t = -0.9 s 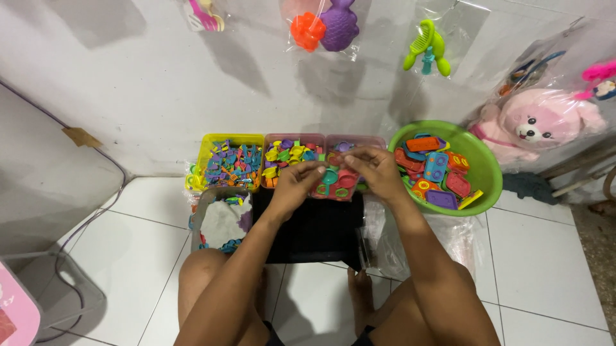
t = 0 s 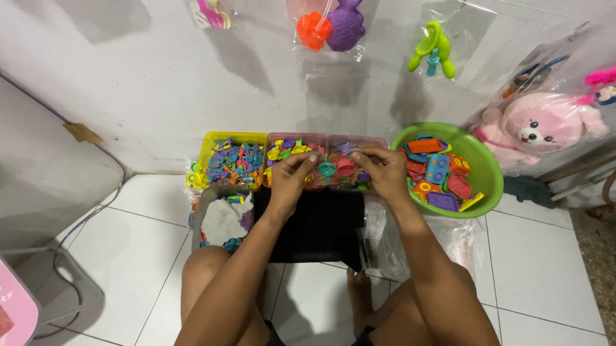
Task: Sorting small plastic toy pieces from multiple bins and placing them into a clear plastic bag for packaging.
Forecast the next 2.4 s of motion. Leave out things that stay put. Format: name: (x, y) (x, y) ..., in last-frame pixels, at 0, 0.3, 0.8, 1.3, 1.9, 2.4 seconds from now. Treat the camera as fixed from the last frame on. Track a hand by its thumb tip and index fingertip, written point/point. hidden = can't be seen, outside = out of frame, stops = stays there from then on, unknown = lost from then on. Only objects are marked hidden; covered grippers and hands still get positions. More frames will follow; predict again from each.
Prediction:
left hand: (316, 157)/(319, 153) (313, 156)/(317, 153) (312, 156)/(309, 144) (316, 160)/(312, 148) (314, 163)/(310, 157) (327, 176)/(327, 165)
right hand: (350, 156)/(353, 151) (352, 155)/(358, 149) (355, 154)/(366, 151) (351, 156)/(357, 145) (354, 162)/(355, 156) (361, 154)/(371, 130)

